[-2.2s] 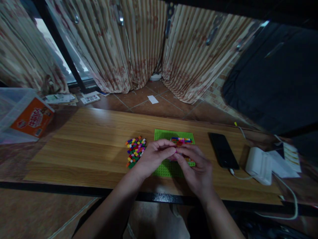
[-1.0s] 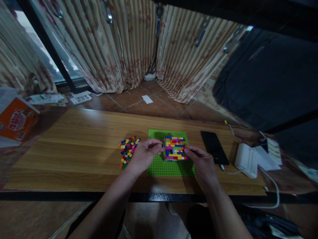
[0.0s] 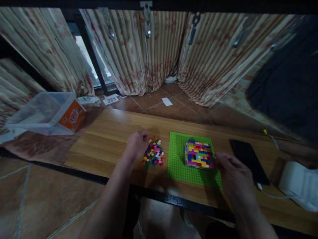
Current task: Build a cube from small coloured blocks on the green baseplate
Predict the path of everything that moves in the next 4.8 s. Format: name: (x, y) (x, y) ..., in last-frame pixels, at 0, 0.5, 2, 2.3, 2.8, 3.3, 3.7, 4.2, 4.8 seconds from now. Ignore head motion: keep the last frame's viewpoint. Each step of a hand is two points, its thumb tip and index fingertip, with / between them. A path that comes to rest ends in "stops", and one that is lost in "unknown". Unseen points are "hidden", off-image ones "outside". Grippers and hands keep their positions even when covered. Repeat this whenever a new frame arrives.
orange building block: hidden hidden (204, 158) (209, 159) (214, 156) hidden hidden hidden hidden
left hand: (148, 138)/(152, 138) (153, 139)/(158, 139) (209, 162)/(204, 151) (208, 157)/(205, 151) (191, 144)/(191, 142) (189, 145)/(190, 143) (186, 142)/(186, 141) (169, 133)/(167, 131) (147, 127)/(146, 127)
right hand: (218, 154)/(218, 156) (216, 154)/(217, 156) (208, 163)/(201, 158) (213, 161)/(209, 160) (216, 157)/(212, 156) (216, 155)/(214, 154) (213, 151)/(210, 154) (212, 152)/(210, 154) (166, 165)/(161, 163)

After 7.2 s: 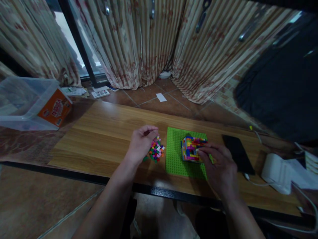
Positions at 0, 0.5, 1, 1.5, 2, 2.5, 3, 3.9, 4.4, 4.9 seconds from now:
left hand: (160, 132)/(159, 131) (183, 151)/(188, 152) (185, 157)/(190, 152) (185, 161)/(188, 152) (160, 137)/(158, 137) (161, 137)/(161, 138) (193, 151)/(193, 152) (184, 153)/(188, 151) stops
right hand: (199, 151)/(198, 151) (191, 150)/(191, 150) (192, 154)/(189, 151) (191, 155)/(189, 151) (198, 154)/(196, 149) (204, 153)/(200, 149) (195, 155)/(193, 150) (195, 152)/(193, 150) (195, 153)/(194, 151) (197, 147)/(197, 145)

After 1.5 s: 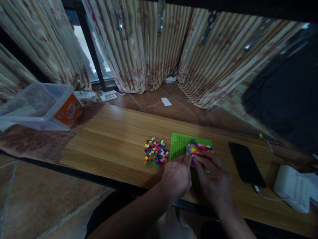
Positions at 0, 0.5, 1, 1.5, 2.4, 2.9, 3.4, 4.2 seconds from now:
left hand: (189, 167)/(193, 158) (164, 141)/(162, 142) (166, 141)/(165, 142) (197, 157)/(198, 159) (189, 159)/(193, 157) (189, 160)/(193, 158) (189, 160)/(193, 158) (186, 159)/(190, 156)
right hand: (196, 161)/(194, 158) (203, 161)/(201, 156) (209, 160)/(205, 156) (200, 162)/(198, 157) (200, 158)/(198, 156) (200, 159)/(198, 157) (202, 153)/(202, 151) (198, 154)/(199, 152)

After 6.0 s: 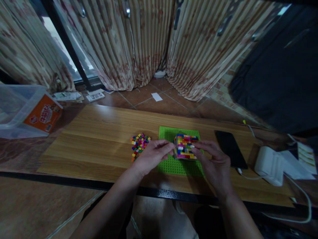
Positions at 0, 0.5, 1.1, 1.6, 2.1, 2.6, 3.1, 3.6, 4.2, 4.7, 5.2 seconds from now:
white building block: (192, 147) (184, 147) stops
white building block: hidden hidden hidden hidden hidden hidden hidden hidden (174, 148) (198, 145) (186, 148)
left hand: (176, 145)/(175, 153) (177, 152)/(181, 150) (178, 153)/(181, 152) (176, 153)/(180, 152) (175, 153)/(179, 151) (147, 146)/(152, 147) (146, 152)/(151, 153) (151, 145)/(150, 147) (175, 148)/(176, 150) (162, 140)/(164, 141) (153, 147)/(153, 150)
right hand: (192, 151)/(191, 148) (185, 149)/(186, 148) (185, 148)/(186, 147) (189, 145)/(188, 145) (186, 145)/(187, 145) (191, 144)/(190, 144) (195, 144)/(192, 144) (195, 143)/(192, 144) (178, 155)/(178, 148) (198, 148)/(197, 146) (188, 150)/(187, 149)

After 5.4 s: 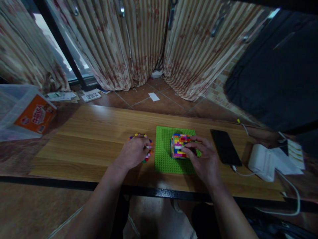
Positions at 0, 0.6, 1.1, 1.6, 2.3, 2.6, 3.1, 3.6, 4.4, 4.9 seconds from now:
light pink building block: hidden (153, 146) (162, 145) (173, 147) (177, 148) (183, 146) (183, 148) (178, 148) (180, 148) hidden
left hand: (150, 148)/(148, 152) (154, 146)/(154, 150) (162, 147)/(164, 149) (172, 150)/(174, 147) (177, 152)/(178, 149) (173, 150)/(177, 147) (169, 148)/(174, 146) (171, 150)/(175, 150) (175, 150)/(179, 151) (174, 151)/(178, 150)
right hand: (184, 148)/(185, 148) (187, 144)/(187, 143) (183, 144)/(184, 143) (180, 151)/(178, 145) (179, 151)/(177, 148) (185, 149)/(184, 146) (185, 151)/(184, 149) (181, 151)/(180, 150) (183, 150)/(182, 149) (180, 147)/(185, 141)

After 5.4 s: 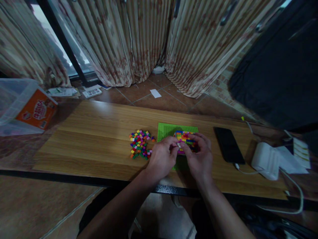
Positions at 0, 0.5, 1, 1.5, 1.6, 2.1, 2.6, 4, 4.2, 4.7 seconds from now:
white building block: hidden hidden hidden hidden hidden hidden hidden (179, 147) (193, 142) (183, 145)
left hand: (177, 147)/(181, 145) (176, 148)/(180, 146) (176, 147)/(181, 146) (176, 147)/(180, 145) (176, 148)/(180, 145) (171, 145)/(176, 142) (127, 138)/(134, 138) (177, 147)/(177, 155) (172, 142)/(173, 146) (176, 147)/(178, 150)
right hand: (182, 143)/(187, 136) (182, 143)/(187, 137) (182, 143)/(186, 137) (189, 141)/(188, 136) (190, 141)/(189, 136) (183, 144)/(186, 137) (190, 142)/(191, 138) (182, 151)/(180, 147) (194, 145)/(191, 142) (186, 148)/(183, 146)

